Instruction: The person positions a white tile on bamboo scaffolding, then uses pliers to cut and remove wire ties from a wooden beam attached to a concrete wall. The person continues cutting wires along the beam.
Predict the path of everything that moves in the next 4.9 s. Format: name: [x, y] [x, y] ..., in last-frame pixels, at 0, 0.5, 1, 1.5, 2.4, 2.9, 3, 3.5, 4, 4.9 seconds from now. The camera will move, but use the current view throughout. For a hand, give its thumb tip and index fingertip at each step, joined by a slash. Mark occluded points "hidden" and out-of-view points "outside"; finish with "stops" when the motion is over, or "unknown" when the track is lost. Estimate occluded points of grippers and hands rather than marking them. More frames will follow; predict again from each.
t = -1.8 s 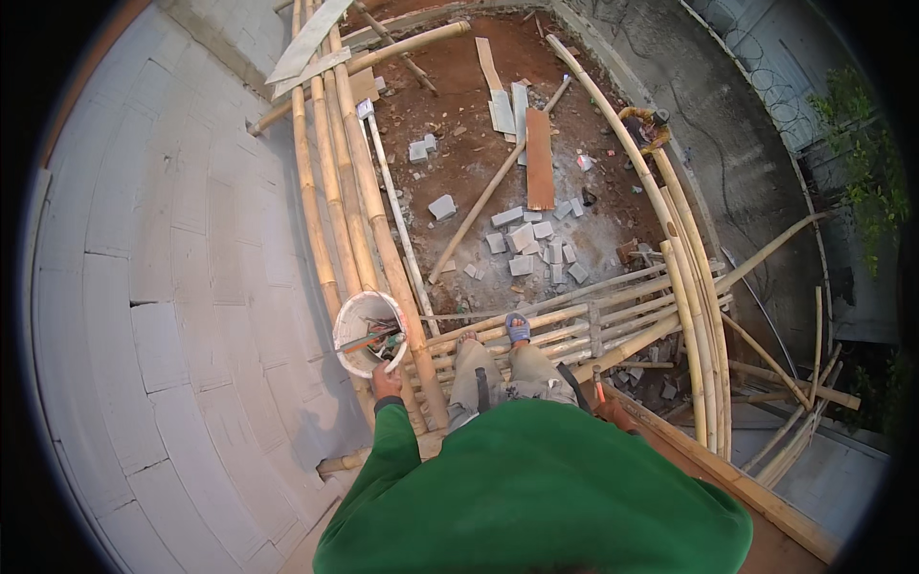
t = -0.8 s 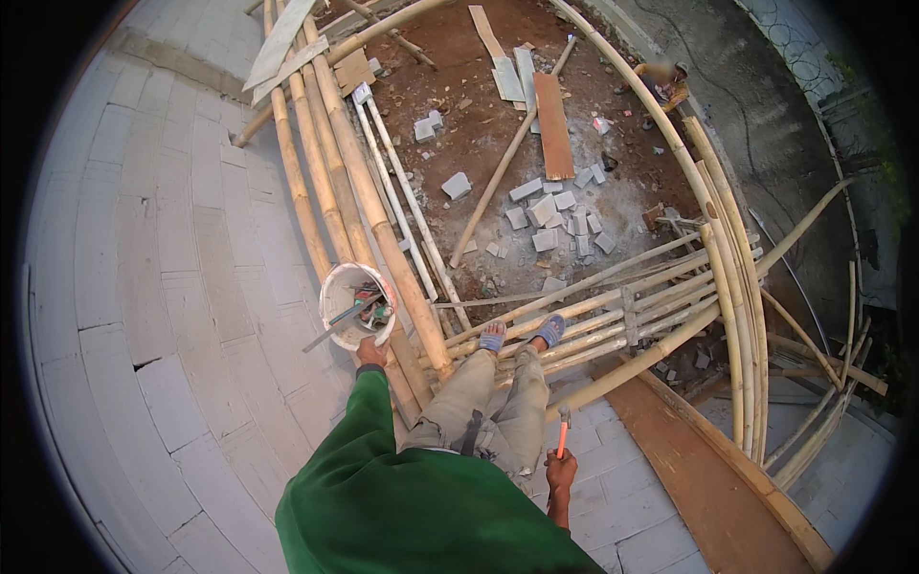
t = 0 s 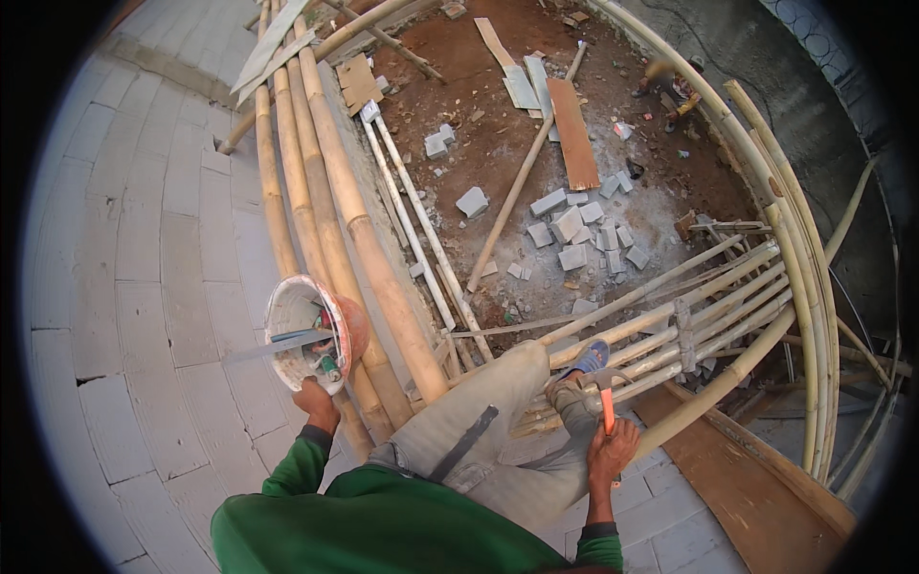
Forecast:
orange-handled hammer: [609, 420] [622, 414] [628, 439] [612, 438] [606, 434] [608, 435] stops
left hand: [311, 377]/[309, 374] [336, 362]/[335, 360] [468, 418]/[468, 395] [530, 418]/[529, 406] [538, 415]/[533, 407] [540, 418]/[539, 412] [541, 418]/[540, 412] [543, 417]/[540, 410] [541, 421]/[541, 414] [544, 422]/[546, 417]
right hand: [603, 425]/[612, 425] [619, 418]/[629, 419] [618, 449]/[642, 438] [604, 438]/[633, 433] [602, 428]/[638, 442] [603, 429]/[638, 445] [604, 429]/[639, 445] [601, 431]/[637, 447] [606, 431]/[640, 446] [610, 424]/[634, 430]

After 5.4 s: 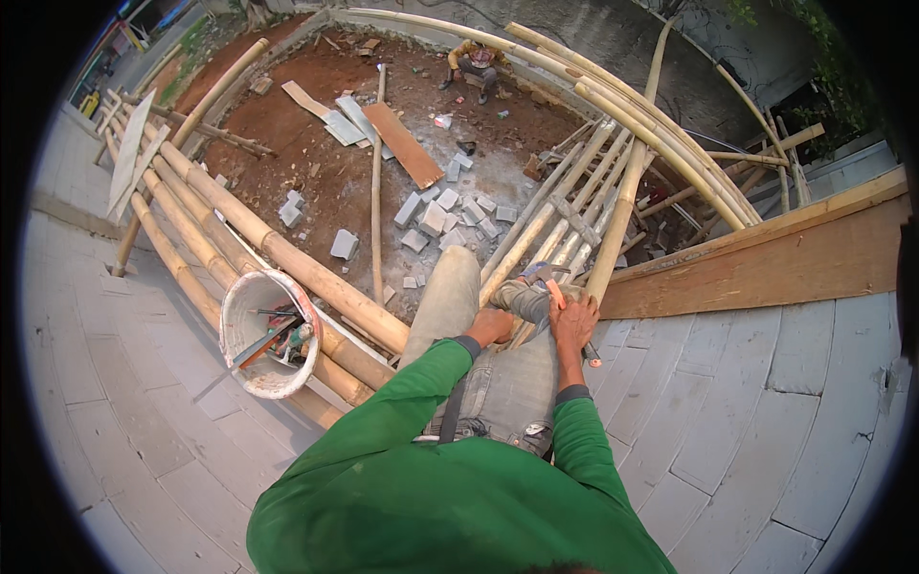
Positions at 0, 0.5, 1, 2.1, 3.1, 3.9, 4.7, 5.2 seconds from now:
left hand: [504, 332]/[501, 330] [501, 328]/[492, 328] [500, 329]/[490, 326] [502, 330]/[499, 328] [553, 361]/[530, 358] [579, 432]/[638, 509] [481, 266]/[471, 262] [475, 267]/[467, 262]

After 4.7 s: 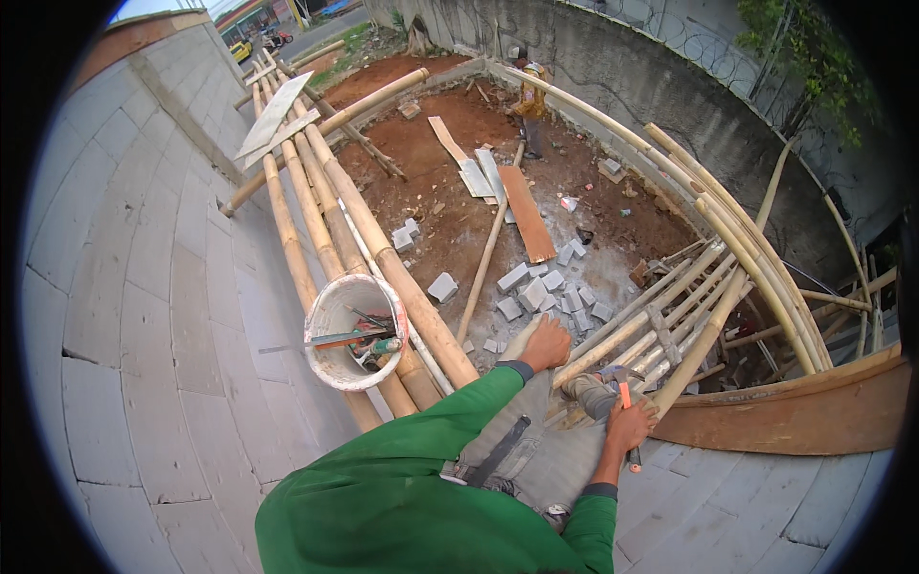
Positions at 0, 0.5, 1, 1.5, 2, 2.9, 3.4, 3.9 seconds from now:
orange-handled hammer: [627, 408] [619, 411] [623, 406] [619, 379] [587, 412] stops
right hand: [622, 401]/[646, 403] [618, 401]/[633, 402] [619, 395]/[627, 395] [621, 373]/[611, 382] [587, 397]/[587, 400] [592, 392]/[583, 398] stops

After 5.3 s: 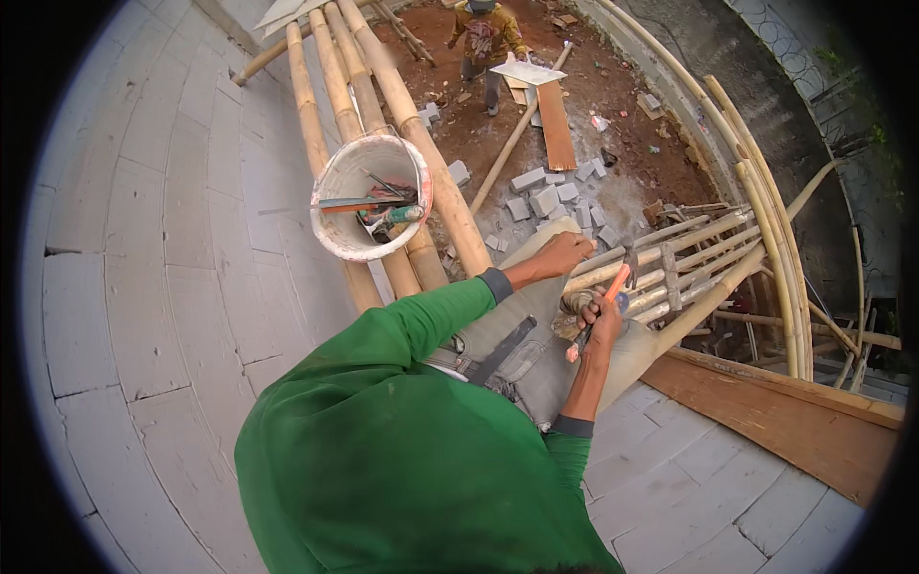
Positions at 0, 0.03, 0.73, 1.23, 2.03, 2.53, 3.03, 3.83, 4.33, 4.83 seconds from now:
orange-handled hammer: [606, 298] [604, 289] [399, 300] [398, 293] [391, 301] stops
white rectangular tile board: [527, 72] [527, 72] [527, 72] [527, 72] [367, 91] [349, 64] [573, 101] [652, 288] stops
left hand: [594, 240]/[589, 242] [597, 246]/[590, 254] [421, 291]/[412, 281] [429, 313]/[427, 296] [324, 134]/[318, 142] [303, 62]/[301, 68] [452, 28]/[468, 37] [574, 249]/[574, 246] [560, 249]/[569, 226] [561, 248]/[568, 225]
right hand: [598, 290]/[595, 291] [594, 284]/[591, 284] [492, 302]/[489, 297] [611, 290]/[614, 287] [624, 350]/[643, 346] [625, 345]/[642, 343] [684, 343]/[686, 341] [643, 315]/[647, 311] stops

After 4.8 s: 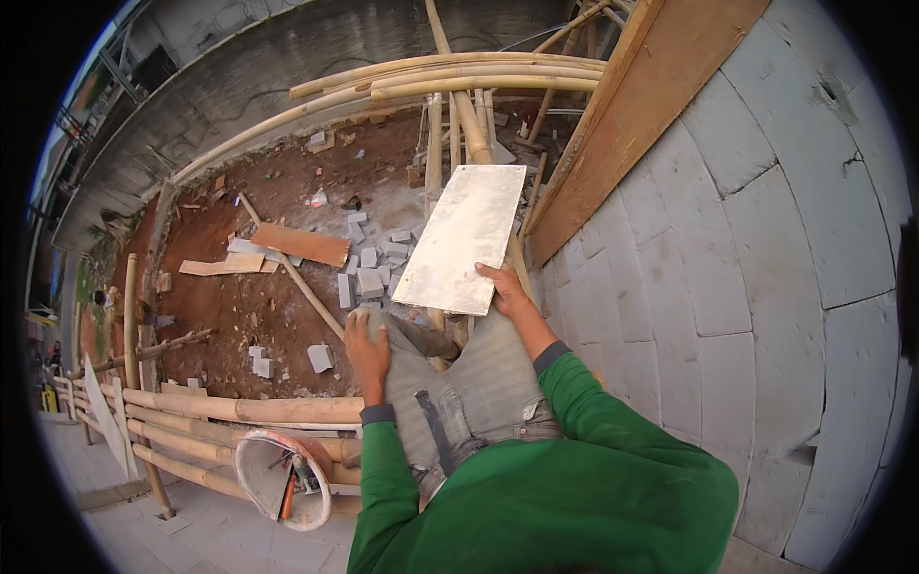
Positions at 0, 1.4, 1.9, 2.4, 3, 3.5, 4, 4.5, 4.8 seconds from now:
white rectangular tile board: [464, 240] [401, 340] [418, 345] [357, 330] [394, 261] [411, 280] stops
left hand: [383, 329]/[365, 314] [382, 273]/[318, 199] [347, 243]/[293, 187] [280, 279]/[263, 251] [303, 278]/[323, 274] [385, 312]/[384, 318] stops
right hand: [478, 264]/[474, 256] [364, 219]/[368, 196] [375, 198]/[369, 178] [419, 273]/[419, 245] [450, 265]/[448, 270] [456, 280]/[455, 286] [455, 277]/[458, 282] [455, 279]/[457, 283] [451, 284]/[458, 286]

